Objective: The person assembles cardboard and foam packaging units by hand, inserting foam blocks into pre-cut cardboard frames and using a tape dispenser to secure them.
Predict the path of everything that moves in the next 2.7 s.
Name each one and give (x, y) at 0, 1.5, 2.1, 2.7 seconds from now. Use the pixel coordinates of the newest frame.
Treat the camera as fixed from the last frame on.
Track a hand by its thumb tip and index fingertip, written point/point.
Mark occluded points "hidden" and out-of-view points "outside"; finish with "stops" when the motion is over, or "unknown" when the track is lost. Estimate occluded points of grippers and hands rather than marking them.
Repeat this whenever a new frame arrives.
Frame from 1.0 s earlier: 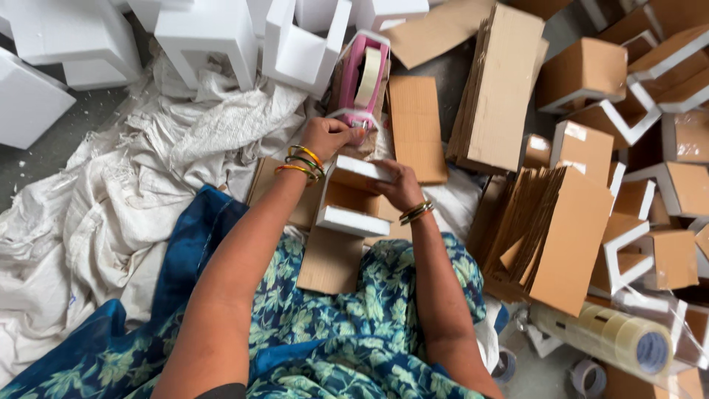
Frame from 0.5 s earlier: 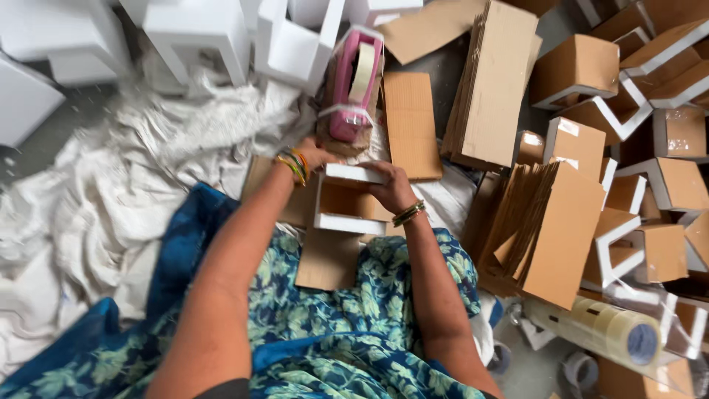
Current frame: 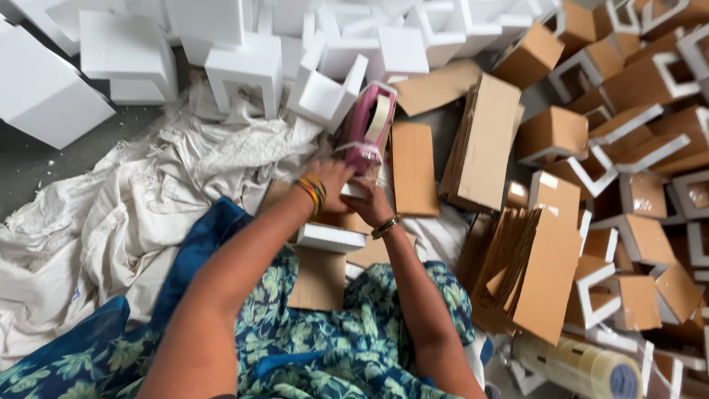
left hand: (344, 203)/(354, 169) (346, 202)/(341, 188) stops
right hand: (343, 199)/(347, 180) (376, 171)/(370, 175) (361, 186)/(357, 185) (360, 237)/(357, 234)

